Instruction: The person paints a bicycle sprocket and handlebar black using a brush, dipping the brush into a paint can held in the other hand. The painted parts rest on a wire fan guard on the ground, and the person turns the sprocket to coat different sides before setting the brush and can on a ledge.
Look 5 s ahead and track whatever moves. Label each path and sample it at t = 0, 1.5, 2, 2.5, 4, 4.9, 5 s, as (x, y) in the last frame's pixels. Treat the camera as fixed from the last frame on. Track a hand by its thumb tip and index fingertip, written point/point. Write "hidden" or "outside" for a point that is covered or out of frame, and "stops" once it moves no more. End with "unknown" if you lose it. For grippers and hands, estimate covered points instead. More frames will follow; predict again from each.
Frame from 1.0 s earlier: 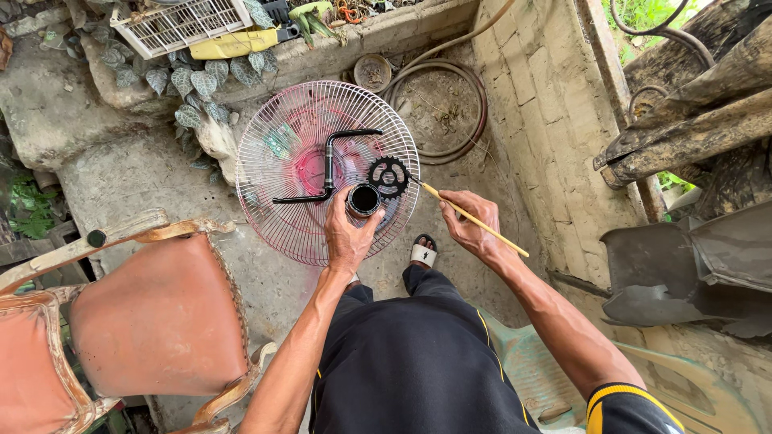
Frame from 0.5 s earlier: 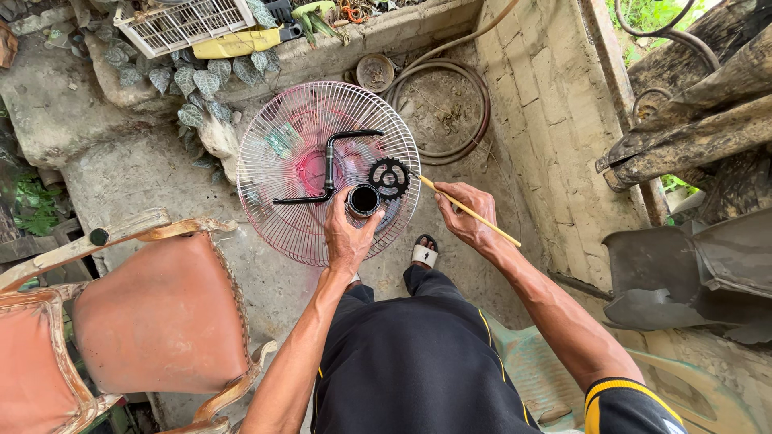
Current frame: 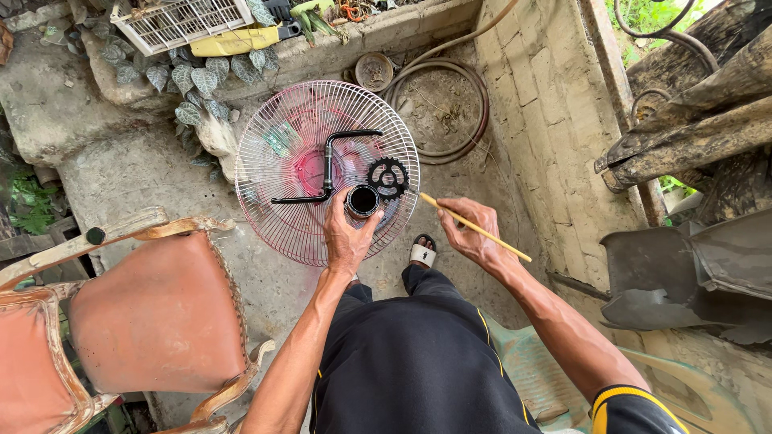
small can of black paint: (363, 203) (355, 205) (354, 206) (357, 206) (347, 209) (354, 208) (355, 208)
long wooden-handled paintbrush: (473, 225) (461, 216) (455, 216) (459, 216) (436, 206) (468, 224) (471, 217)
left hand: (381, 213)/(355, 189) (375, 214)/(346, 189) (374, 214)/(346, 191) (377, 216)/(348, 191) (369, 216)/(338, 194) (375, 217)/(347, 193) (376, 217)/(349, 194)
right hand: (441, 213)/(439, 202) (429, 207)/(425, 196) (424, 206)/(420, 196) (432, 208)/(427, 199) (405, 190)/(403, 181) (436, 209)/(434, 200) (443, 202)/(441, 193)

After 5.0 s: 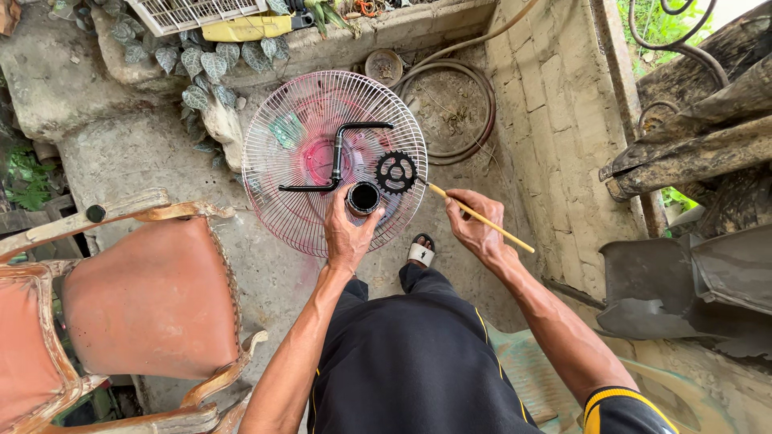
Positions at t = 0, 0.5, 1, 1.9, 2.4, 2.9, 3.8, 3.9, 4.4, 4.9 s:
small can of black paint: (362, 200) (365, 205) (364, 206) (398, 231) (466, 304) outside outside outside outside outside
long wooden-handled paintbrush: (476, 216) (463, 210) (468, 219) (471, 310) (513, 406) outside outside outside outside outside
left hand: (382, 211)/(356, 186) (383, 214)/(355, 189) (381, 213)/(353, 191) (408, 243)/(400, 207) (462, 309)/(469, 271) outside outside outside outside outside
right hand: (450, 200)/(448, 190) (436, 192)/(436, 181) (435, 204)/(433, 193) (458, 277)/(464, 265) (501, 365)/(514, 355) outside outside outside outside outside

